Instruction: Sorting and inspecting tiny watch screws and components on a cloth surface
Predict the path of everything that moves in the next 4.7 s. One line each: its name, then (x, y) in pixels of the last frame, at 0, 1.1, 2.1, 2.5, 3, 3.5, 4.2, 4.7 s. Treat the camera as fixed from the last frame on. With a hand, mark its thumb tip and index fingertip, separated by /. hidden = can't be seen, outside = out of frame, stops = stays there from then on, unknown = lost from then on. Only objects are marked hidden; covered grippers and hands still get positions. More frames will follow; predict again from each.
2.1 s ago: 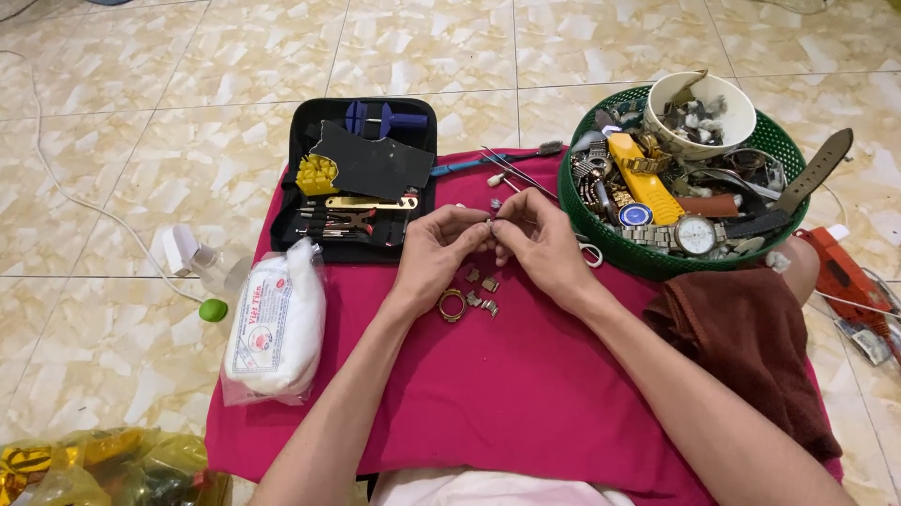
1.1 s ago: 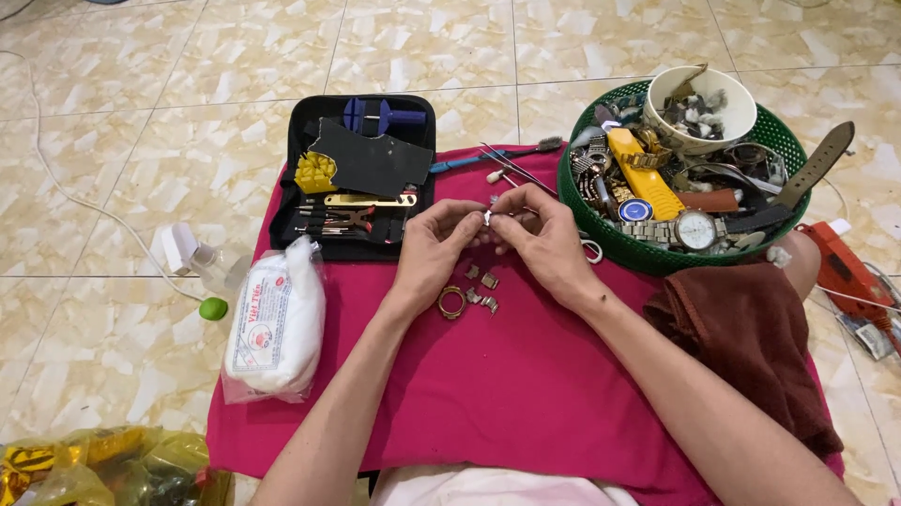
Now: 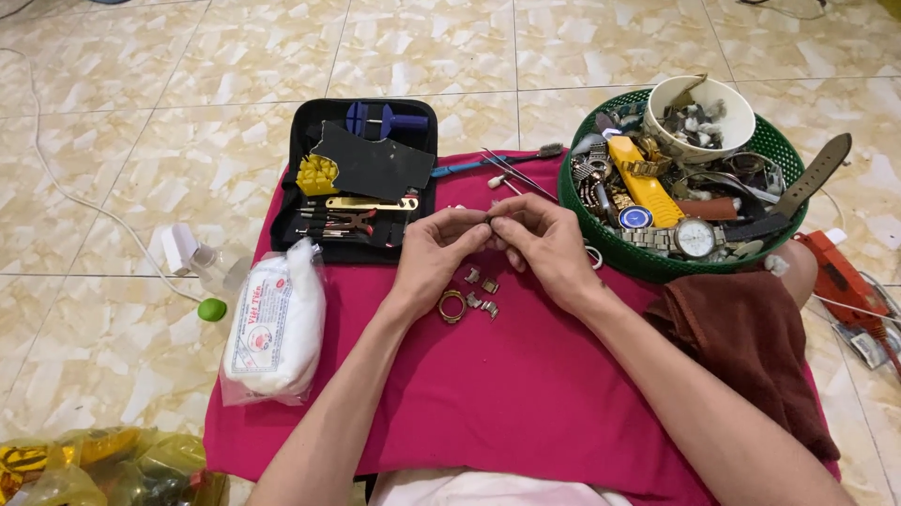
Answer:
metal tweezers: hidden (518, 215) (511, 213) (507, 218) (513, 226) (509, 225) stops
left hand: (491, 231)/(489, 213) (487, 227)/(489, 207) (484, 224)/(484, 204) (480, 222)/(482, 203) (474, 220)/(479, 209) (473, 220)/(477, 207) (481, 228)/(479, 204) (479, 228)/(476, 205)
right hand: (499, 223)/(490, 211) (533, 228)/(539, 223) (524, 222)/(527, 221) (523, 231)/(526, 228) (525, 239)/(525, 229) (522, 235)/(516, 226) stops

